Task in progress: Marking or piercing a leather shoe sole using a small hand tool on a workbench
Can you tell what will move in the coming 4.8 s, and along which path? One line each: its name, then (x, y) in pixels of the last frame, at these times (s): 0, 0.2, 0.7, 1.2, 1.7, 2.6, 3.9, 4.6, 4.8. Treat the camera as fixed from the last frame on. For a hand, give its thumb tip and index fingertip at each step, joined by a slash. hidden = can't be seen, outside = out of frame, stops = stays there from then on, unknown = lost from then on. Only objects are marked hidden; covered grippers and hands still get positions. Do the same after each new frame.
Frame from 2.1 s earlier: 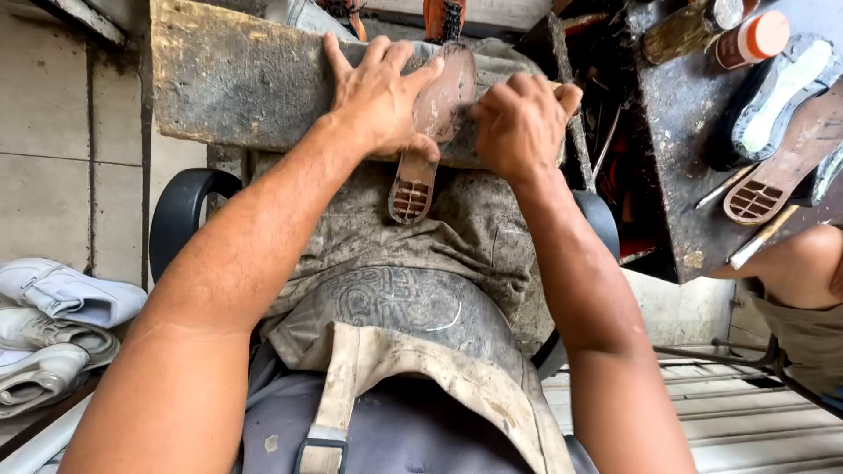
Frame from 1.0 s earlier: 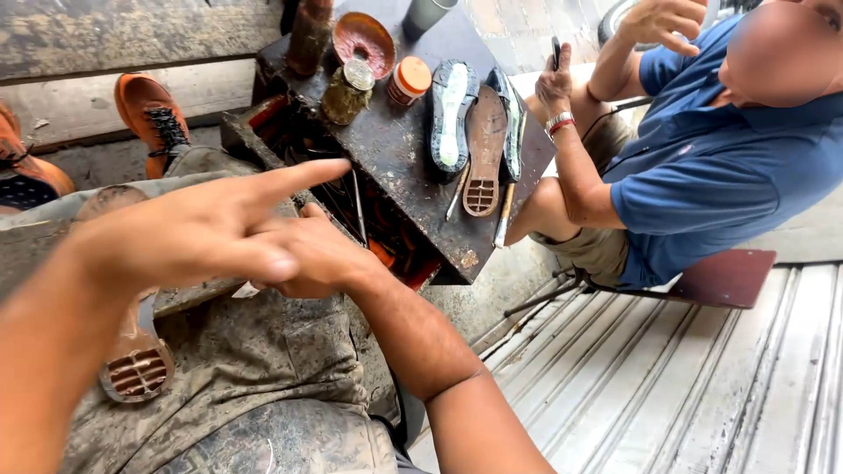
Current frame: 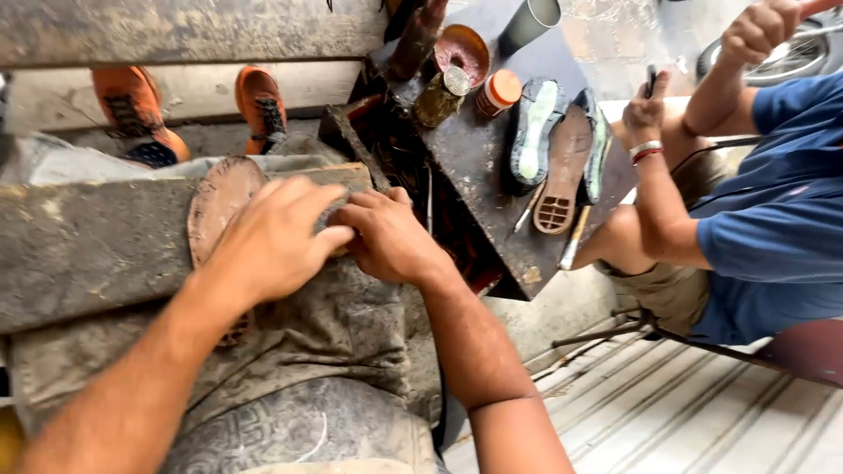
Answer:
brown shoe sole with grid heel: (217, 230) (217, 230) (217, 230) (213, 248) (209, 229) (209, 236) (206, 227) (197, 226) (202, 232)
small knife with dark handle: hidden (332, 236) (339, 211) (406, 196) (430, 189) (356, 188) (342, 188) (417, 189) (332, 202)
left hand: (353, 240)/(344, 196) (308, 249)/(304, 247) (281, 235)/(262, 261) (236, 175)/(215, 150) (209, 142)/(166, 100) (244, 181)/(192, 125) (215, 163)/(163, 154) (212, 158)/(159, 153) (221, 158)/(174, 161)
right hand: (337, 246)/(342, 236) (331, 242)/(328, 230) (331, 216)/(329, 200) (419, 168)/(420, 162) (469, 177)/(459, 161) (356, 198)/(346, 188) (348, 199)/(341, 194) (421, 155)/(426, 144) (336, 206)/(322, 201)

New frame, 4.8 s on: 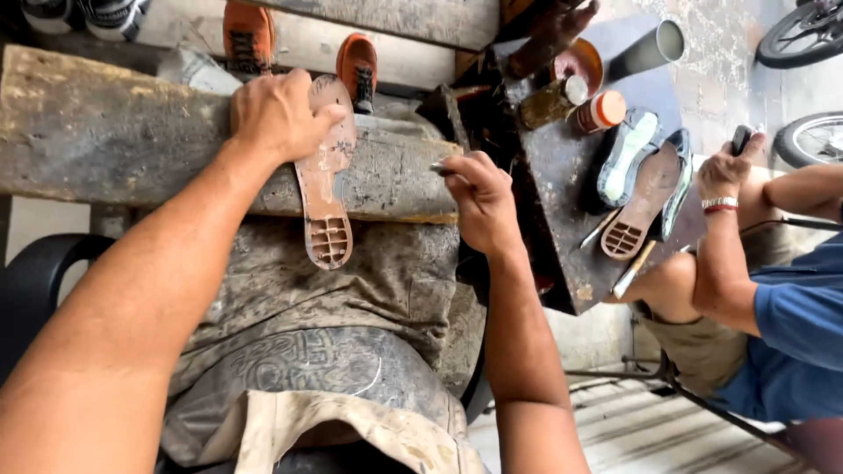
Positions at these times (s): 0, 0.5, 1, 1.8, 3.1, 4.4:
small knife with dark handle: (448, 171) (362, 139) (346, 185) hidden (349, 195) hidden
left hand: (344, 110)/(304, 103) (343, 103)/(305, 106) (339, 99)/(306, 89) (338, 89)/(311, 88) (333, 93)/(307, 104) (332, 95)/(318, 77)
right hand: (451, 175)/(439, 168) (372, 144)/(363, 131) (358, 175)/(356, 180) (371, 164)/(360, 169) (365, 184)/(357, 188) (346, 167)/(351, 173)

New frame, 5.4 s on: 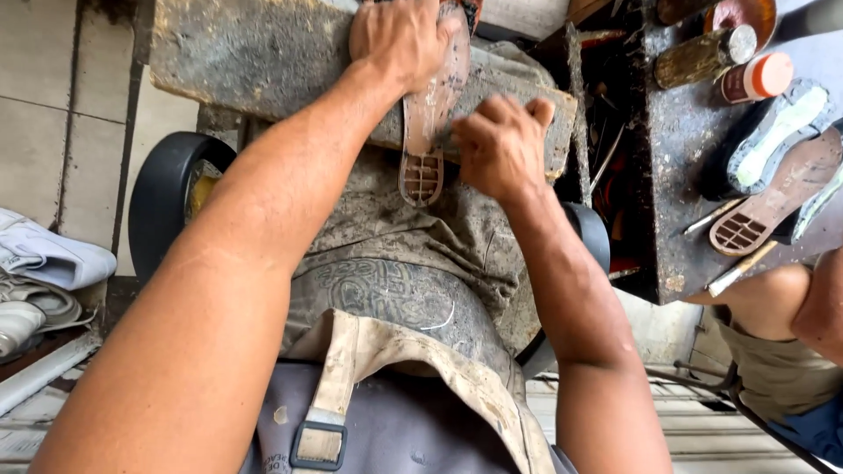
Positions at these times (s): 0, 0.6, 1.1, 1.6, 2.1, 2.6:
small knife with dark handle: (450, 137) (445, 145) (440, 152) (448, 139) (468, 89) (460, 109)
right hand: (468, 126)/(460, 134) (480, 120)/(468, 123) (466, 140)/(455, 151) (470, 129)/(463, 140) (486, 94)/(478, 112) (480, 102)/(479, 116)

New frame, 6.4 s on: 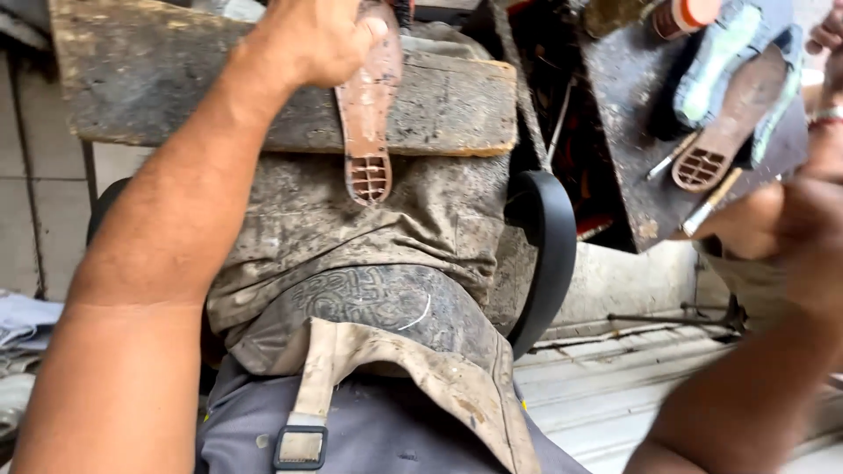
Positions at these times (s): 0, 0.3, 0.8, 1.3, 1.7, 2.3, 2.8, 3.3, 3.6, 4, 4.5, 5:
brown shoe sole with grid heel: hidden (367, 109) (367, 113) (368, 112) (366, 115) (369, 110) (370, 110) (371, 113) (371, 114) (373, 117) (375, 117) (382, 98)
small knife with dark handle: hidden (438, 99) (402, 90) (390, 64) (387, 51) (392, 67) (396, 87) (400, 106) (388, 112) (394, 78) (394, 126) (452, 135)
right hand: (727, 175)/(738, 160) (436, 107)/(435, 97) (412, 85)/(407, 84) (395, 42)/(415, 60) (404, 37)/(412, 54) (412, 73)/(415, 84) (402, 84)/(412, 101) (416, 86)/(418, 102) (395, 90)/(408, 106) (405, 71)/(417, 89) (398, 111)/(418, 122) (438, 134)/(454, 136)

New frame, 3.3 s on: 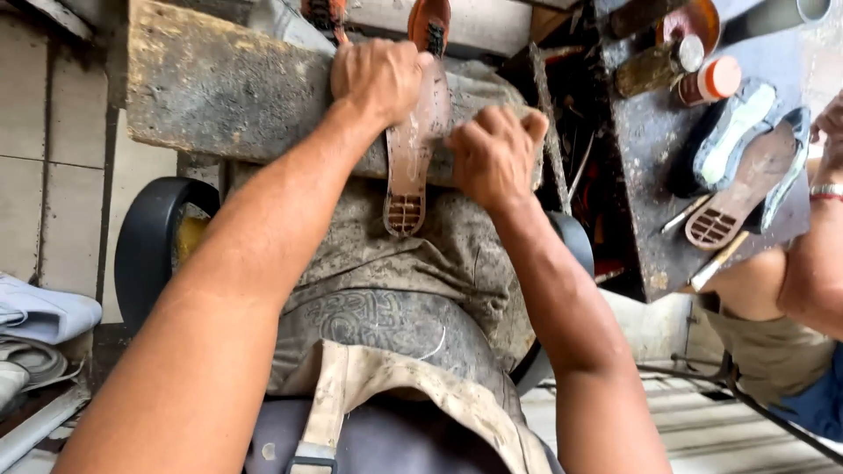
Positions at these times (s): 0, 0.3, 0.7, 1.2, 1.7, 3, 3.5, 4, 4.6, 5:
brown shoe sole with grid heel: (414, 142) (414, 143) (414, 145) (417, 146) (425, 129) (463, 99) (444, 86) (447, 79) (451, 87) (448, 100)
small knife with dark handle: (447, 140) (436, 144) (445, 114) (438, 157) (497, 172) (486, 167) (471, 140) (471, 140) (481, 187) (505, 174)
left hand: (431, 51)/(406, 77) (432, 51)/(404, 80) (430, 55)/(405, 80) (430, 56)/(407, 85) (439, 33)/(432, 60) (499, 33)/(471, 45) (448, 203)/(467, 107) (456, 190)/(456, 94) (448, 190)/(461, 123) (450, 193)/(431, 149)
right hand: (464, 123)/(464, 137) (445, 125)/(454, 141) (456, 108)/(465, 126) (444, 144)/(461, 156) (483, 170)/(499, 173) (472, 168)/(485, 161) (469, 137)/(484, 144) (484, 135)/(490, 146) (492, 176)/(495, 183) (494, 174)/(507, 173)

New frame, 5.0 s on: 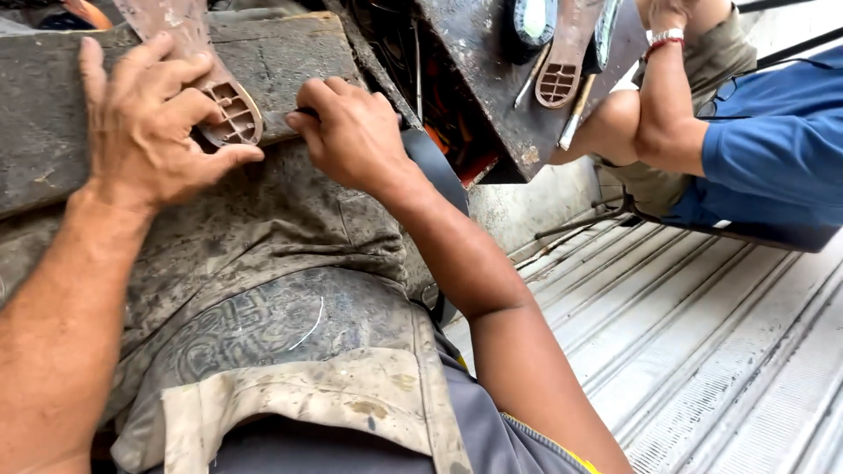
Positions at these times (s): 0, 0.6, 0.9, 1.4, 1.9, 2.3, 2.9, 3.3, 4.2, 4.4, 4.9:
brown shoe sole with grid heel: (191, 46) (179, 29) (183, 35) (167, 28) (168, 35) (153, 32) (169, 33) (176, 31) (200, 76) (197, 72) (204, 70)
small knife with dark handle: (306, 115) (318, 136) (356, 153) (214, 41) (201, 49) (212, 65) (227, 88) hidden hidden hidden hidden
left hand: (262, 160)/(212, 116) (246, 126)/(209, 76) (221, 118)/(193, 74) (250, 123)/(185, 51) (246, 109)/(192, 64) (233, 118)/(187, 72) (254, 119)/(193, 69) (238, 119)/(188, 64) (214, 191)/(200, 162) (214, 191)/(201, 167) (216, 191)/(204, 146)
right hand: (291, 119)/(309, 112) (333, 142)/(311, 121) (347, 123)/(340, 108) (242, 37)/(218, 40) (215, 21)/(219, 32) (233, 36)/(235, 55) (234, 56)/(249, 72) (270, 95)/(276, 108) (248, 75)/(268, 85) (259, 51)/(282, 72) (250, 112)/(265, 119)

